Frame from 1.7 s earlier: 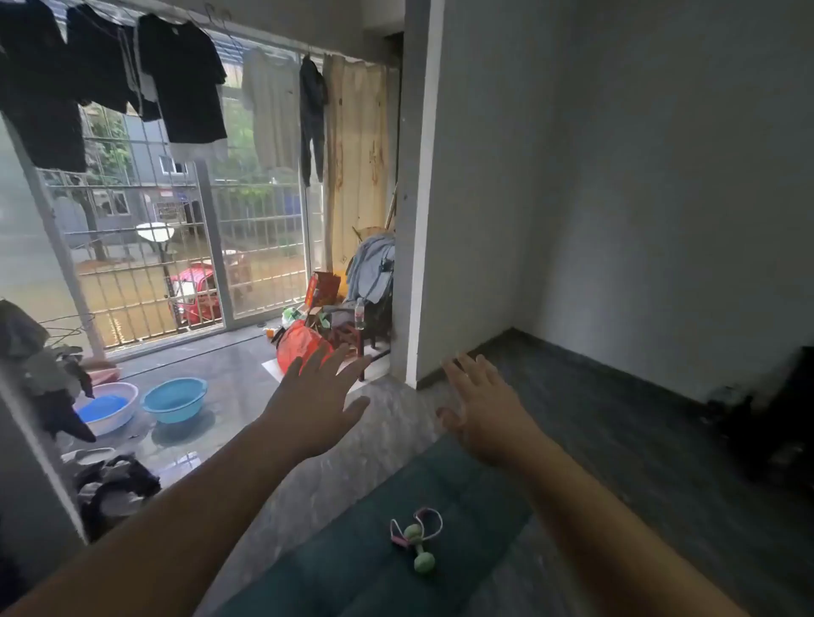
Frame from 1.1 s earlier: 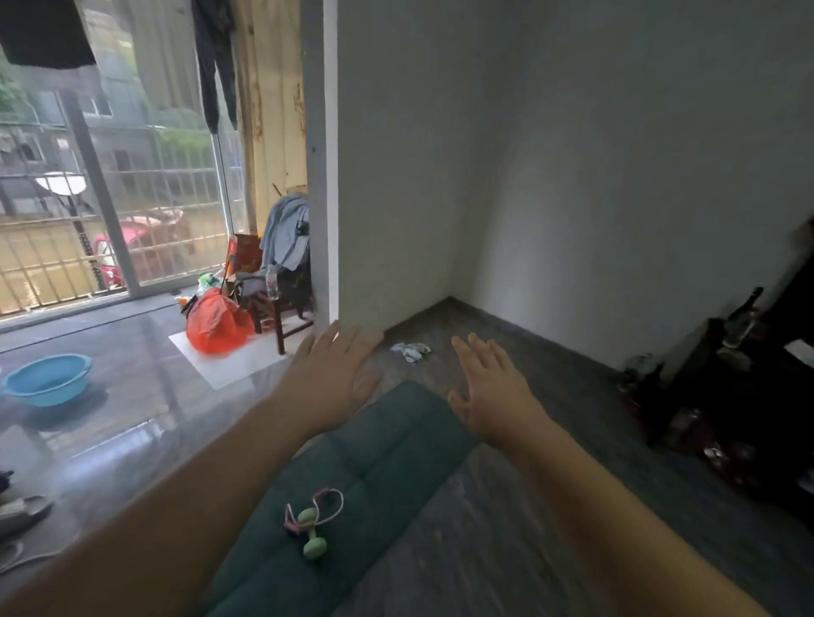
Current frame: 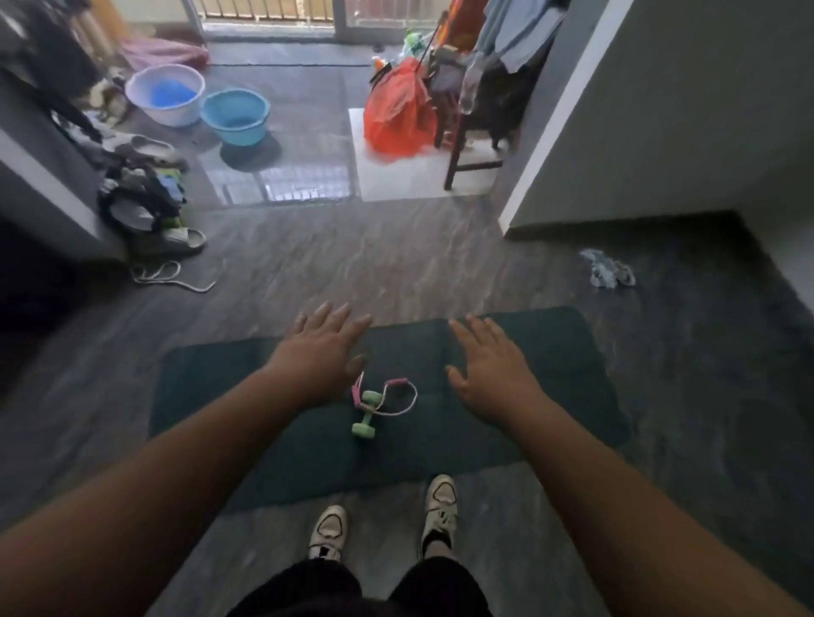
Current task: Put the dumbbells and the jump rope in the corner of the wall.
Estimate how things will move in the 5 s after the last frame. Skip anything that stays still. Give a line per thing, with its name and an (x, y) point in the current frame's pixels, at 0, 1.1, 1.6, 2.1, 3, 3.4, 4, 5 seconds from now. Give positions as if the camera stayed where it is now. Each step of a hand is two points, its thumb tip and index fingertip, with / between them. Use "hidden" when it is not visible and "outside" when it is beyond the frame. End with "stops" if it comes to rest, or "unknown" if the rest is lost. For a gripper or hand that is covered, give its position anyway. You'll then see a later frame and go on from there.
light green dumbbell: (368, 416) (368, 416) (368, 416) (368, 416) (367, 406) (379, 364) (540, 315) outside
pink jump rope with handles: (384, 397) (384, 397) (380, 401) (384, 382) (404, 392) (430, 370) (661, 370) outside
left hand: (366, 353)/(369, 307) (362, 413)/(360, 395) (366, 411)/(366, 396) (357, 412)/(356, 413) (370, 405)/(367, 399) (386, 364)/(377, 353) (552, 315)/(561, 289) outside
right hand: (448, 362)/(456, 313) (385, 407)/(378, 385) (375, 418)/(377, 411) (386, 388)/(388, 387) (404, 396)/(405, 391) (437, 373)/(435, 363) (725, 397)/(733, 365) outside

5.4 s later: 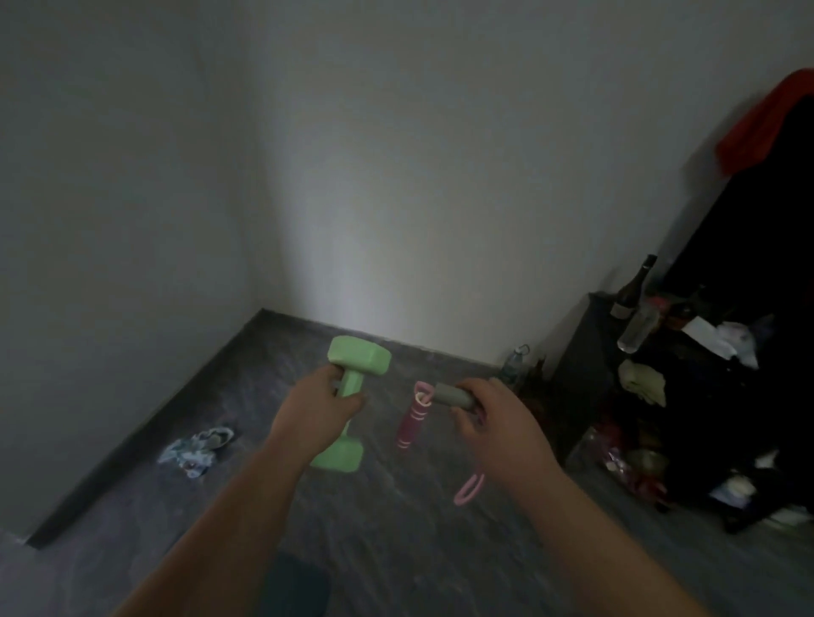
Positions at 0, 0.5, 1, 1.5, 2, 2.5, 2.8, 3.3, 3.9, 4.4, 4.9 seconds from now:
light green dumbbell: (347, 403) (364, 287) (371, 243) (347, 238) (345, 272) (357, 332) (354, 345) (351, 346) (353, 341) stops
pink jump rope with handles: (450, 419) (437, 296) (422, 240) (392, 241) (380, 273) (380, 335) (382, 346) (382, 350) (387, 351) (383, 328) (383, 353)
left hand: (363, 394)/(353, 379) (373, 286)/(367, 281) (379, 239)/(370, 236) (354, 236)/(349, 235) (351, 272)/(348, 274) (360, 332)/(360, 332) (357, 344)/(357, 344) (353, 343)/(350, 346) (356, 341)/(353, 344) stops
right hand: (452, 409)/(452, 392) (443, 288)/(441, 280) (429, 238)/(429, 233) (398, 237)/(398, 236) (384, 269)/(384, 269) (383, 332)/(384, 331) (383, 341)/(386, 342) (387, 350)/(390, 349) (391, 349)/(393, 347) (386, 325)/(388, 325) (391, 352)/(396, 354)

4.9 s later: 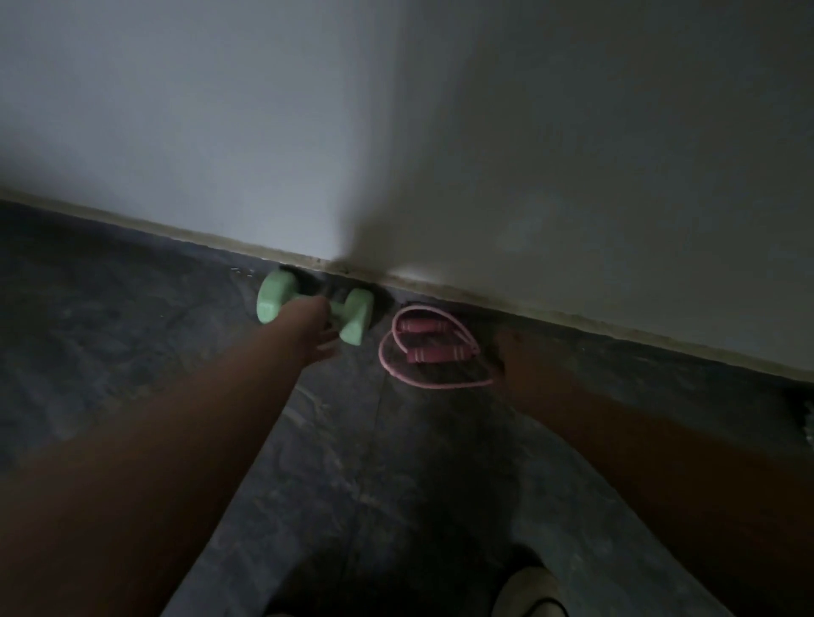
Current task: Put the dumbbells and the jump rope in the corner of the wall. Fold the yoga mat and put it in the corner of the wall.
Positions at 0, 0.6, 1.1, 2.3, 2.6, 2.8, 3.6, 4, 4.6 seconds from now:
left hand: (327, 313)/(334, 311) (266, 345)/(283, 340) unknown
right hand: (475, 354)/(488, 355) (504, 365)/(490, 352) unknown

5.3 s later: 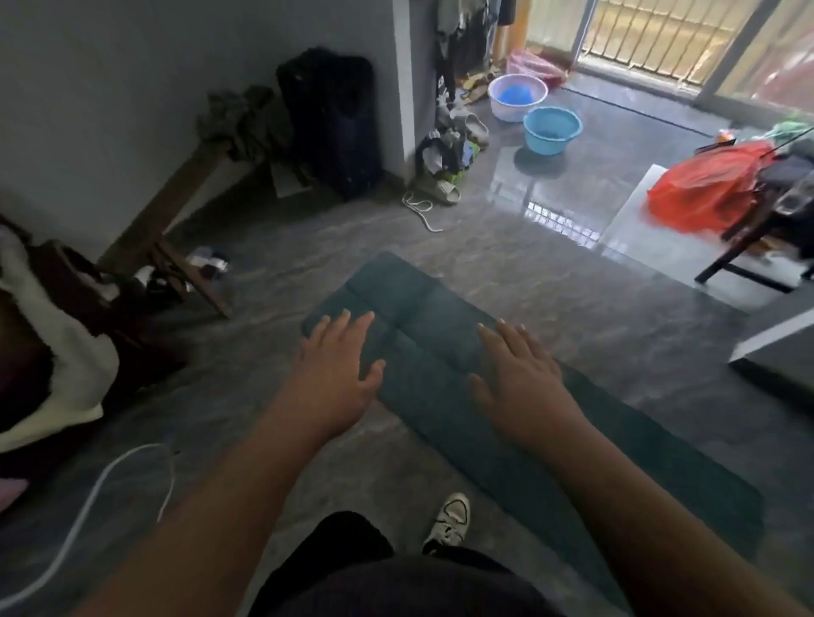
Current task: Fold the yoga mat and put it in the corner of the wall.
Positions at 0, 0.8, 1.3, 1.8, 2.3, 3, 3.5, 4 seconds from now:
teal and green yoga mat: (502, 407) (502, 407) (502, 407) (502, 407) (495, 401) (500, 375) (517, 368) (511, 373)
left hand: (381, 359)/(364, 311) (482, 332)/(496, 303) (474, 401)/(484, 383) (450, 443)/(468, 432) (449, 452)/(464, 441) (487, 369)/(495, 360) (498, 375)/(509, 362) (477, 383)/(490, 374)
right hand: (472, 371)/(484, 320) (530, 381)/(561, 361) (507, 434)/(522, 421) (470, 474)/(477, 449) (484, 462)/(486, 451) (529, 400)/(530, 385) (516, 406)/(523, 389) (514, 416)/(518, 396)

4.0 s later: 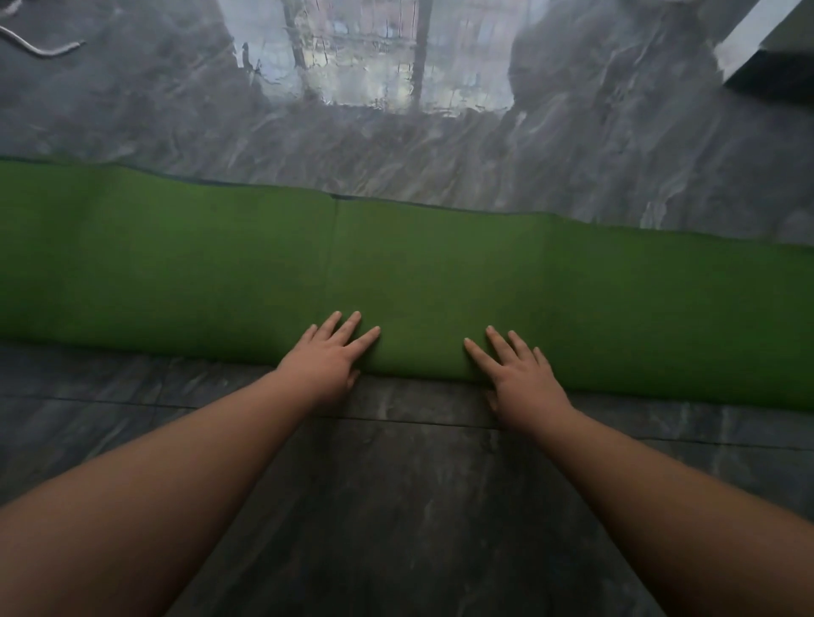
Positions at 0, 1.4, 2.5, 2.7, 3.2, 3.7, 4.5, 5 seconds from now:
teal and green yoga mat: (413, 290) (400, 375) (444, 381) (476, 389) (511, 390) (558, 394) (637, 413) (566, 406)
left hand: (359, 365)/(376, 322) (301, 469)/(353, 419) (523, 459)/(546, 397) (579, 465)/(590, 400) (588, 474)/(603, 410) (614, 485)/(619, 420) (646, 528)/(686, 472) (706, 441)/(696, 415)
right hand: (485, 389)/(468, 335) (515, 488)/(483, 428) (626, 472)/(605, 423) (668, 475)/(686, 440) (720, 472)/(747, 486) (740, 508)/(749, 508) outside (793, 534)/(811, 494)

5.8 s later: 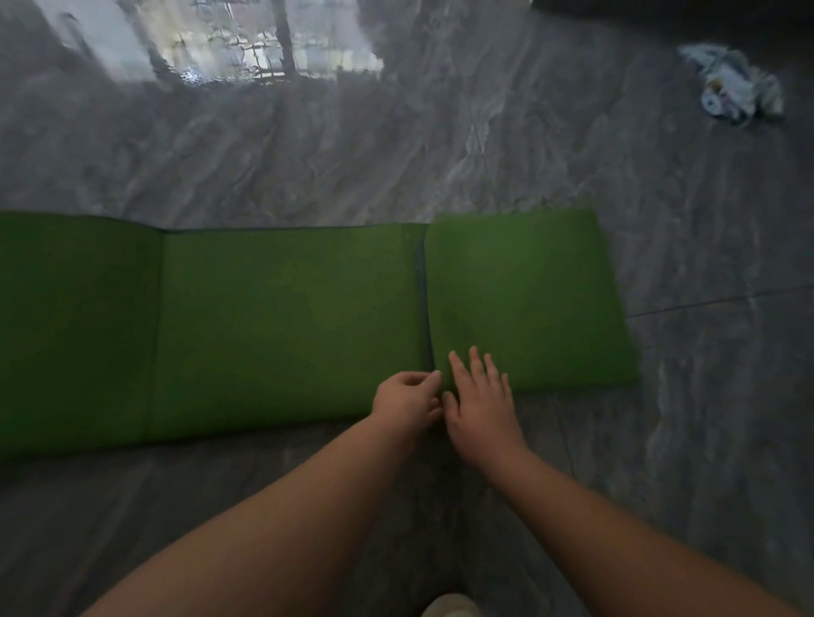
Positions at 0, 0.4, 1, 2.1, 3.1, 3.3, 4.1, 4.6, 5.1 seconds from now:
teal and green yoga mat: (299, 324) (305, 322) (306, 327) outside (77, 303) (154, 285) (204, 303) (69, 300) outside
left hand: (439, 374)/(436, 382) (439, 381)/(435, 366) (370, 412)/(383, 354) outside/(8, 136) (311, 358)/(339, 276) (359, 361)/(364, 281) (354, 368)/(357, 293) (248, 233)/(255, 174) outside
right hand: (447, 389)/(456, 348) (459, 404)/(455, 358) (440, 413)/(445, 363) (162, 276)/(137, 181) (369, 239)/(369, 223) (438, 266)/(433, 251) (565, 255)/(570, 249) (367, 125)/(351, 108) (52, 327)/(33, 262)

